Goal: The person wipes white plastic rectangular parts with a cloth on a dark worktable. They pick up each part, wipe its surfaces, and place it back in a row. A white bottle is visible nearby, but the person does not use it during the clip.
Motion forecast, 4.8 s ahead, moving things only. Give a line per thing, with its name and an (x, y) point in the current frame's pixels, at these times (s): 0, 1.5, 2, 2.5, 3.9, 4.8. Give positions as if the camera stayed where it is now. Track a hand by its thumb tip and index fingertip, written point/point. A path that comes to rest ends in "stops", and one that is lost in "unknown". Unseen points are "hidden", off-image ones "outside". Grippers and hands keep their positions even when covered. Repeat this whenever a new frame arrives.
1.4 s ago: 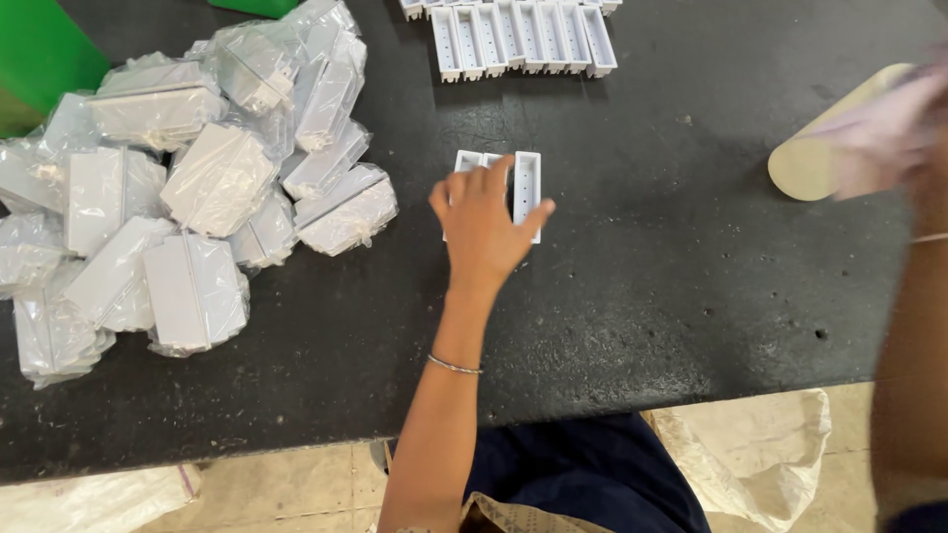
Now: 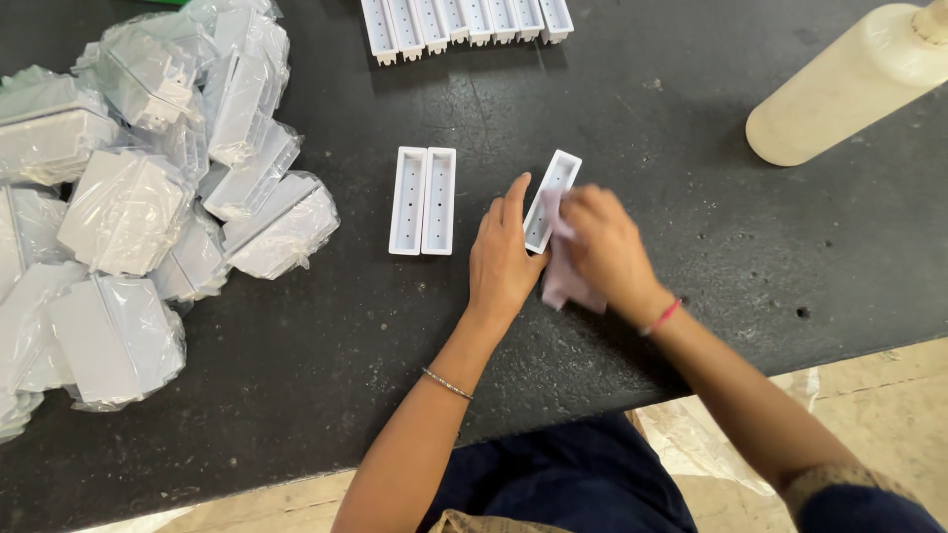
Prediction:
light purple cloth: (567, 269) (550, 297) (550, 300) (598, 224) (599, 201) (539, 238)
white rectangular plastic part: (551, 198) (553, 206) (554, 208) (551, 210) (603, 102) (616, 82)
white rectangular plastic part: (438, 200) (438, 200) (438, 200) (438, 200) (438, 200) (505, 216)
left hand: (546, 244)/(523, 175) (533, 243)/(496, 173) (530, 242)/(495, 174) (540, 249)/(511, 177) (410, 193)/(403, 187) (506, 261)/(481, 221)
right hand: (572, 238)/(559, 212) (552, 267)/(525, 248) (559, 276)/(529, 256) (607, 196)/(589, 166) (611, 171)/(595, 148) (550, 204)/(529, 183)

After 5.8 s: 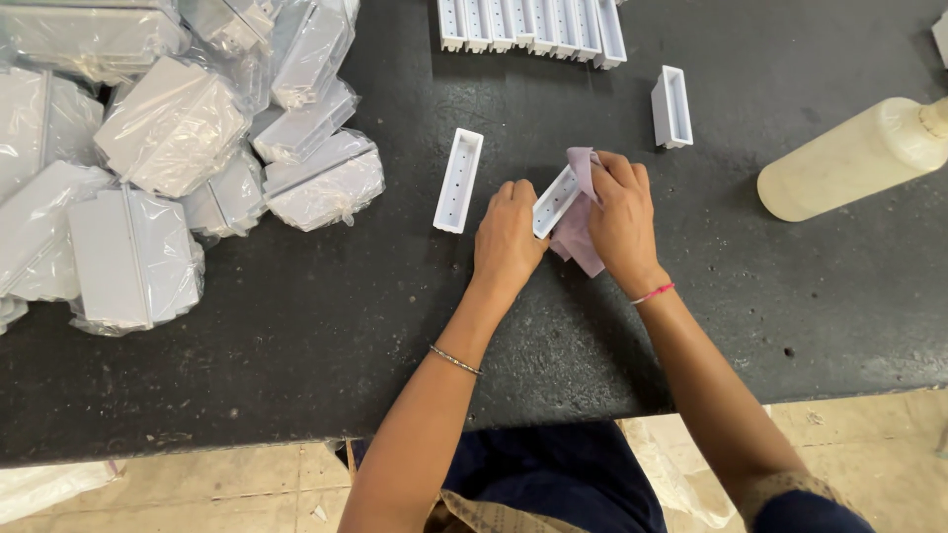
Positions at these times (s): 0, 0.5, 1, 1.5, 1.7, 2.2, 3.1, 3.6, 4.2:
light purple cloth: (578, 222) (552, 263) (561, 275) (596, 211) (592, 215) (576, 276) (611, 189) (625, 183) (589, 204)
white rectangular plastic part: (557, 200) (568, 182) (569, 192) (560, 202) (558, 203) (586, 182) (639, 105) (659, 100) (659, 100)
white rectangular plastic part: (458, 181) (458, 181) (458, 181) (458, 181) (458, 181) (458, 181) (458, 181) (467, 168) (541, 171)
left hand: (543, 230)/(530, 206) (543, 221)/(523, 156) (540, 221)/(526, 155) (544, 235)/(543, 192) (541, 233)/(538, 190) (557, 245)/(558, 183) (425, 156)/(407, 118) (472, 213)/(449, 142) (532, 212)/(519, 138)
right hand: (597, 192)/(578, 162) (557, 237)/(540, 210) (569, 258)/(547, 231) (608, 195)/(597, 159) (609, 197)/(600, 162) (597, 249)/(578, 213) (620, 154)/(626, 136) (630, 141)/(650, 127) (604, 175)/(608, 148)

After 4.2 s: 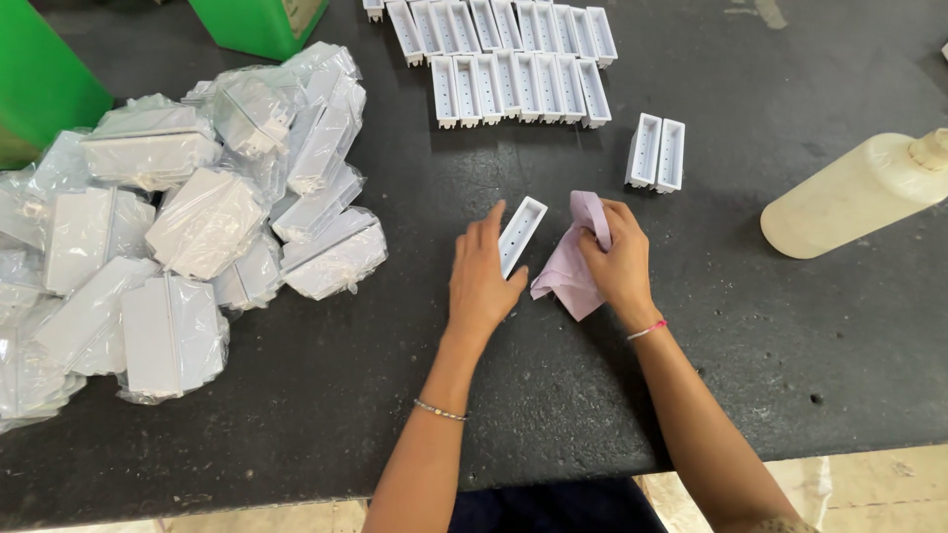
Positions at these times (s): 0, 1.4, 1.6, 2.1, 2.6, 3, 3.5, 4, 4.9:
light purple cloth: (573, 262) (512, 313) (533, 291) (544, 254) (537, 261) (512, 280) (497, 302) (539, 286) (602, 293)
left hand: (517, 273)/(496, 206) (506, 267)/(494, 251) (502, 273)/(492, 252) (495, 267)/(488, 251) (493, 272)/(486, 253) (496, 270)/(470, 230) (494, 268)/(466, 225) (500, 280)/(476, 229) (503, 281)/(498, 260)
right hand: (585, 233)/(587, 206) (528, 303)/(508, 275) (547, 281)/(534, 249) (564, 230)/(547, 203) (537, 254)/(526, 229) (513, 275)/(497, 253) (503, 302)/(477, 275) (528, 296)/(525, 263) (615, 270)/(607, 242)

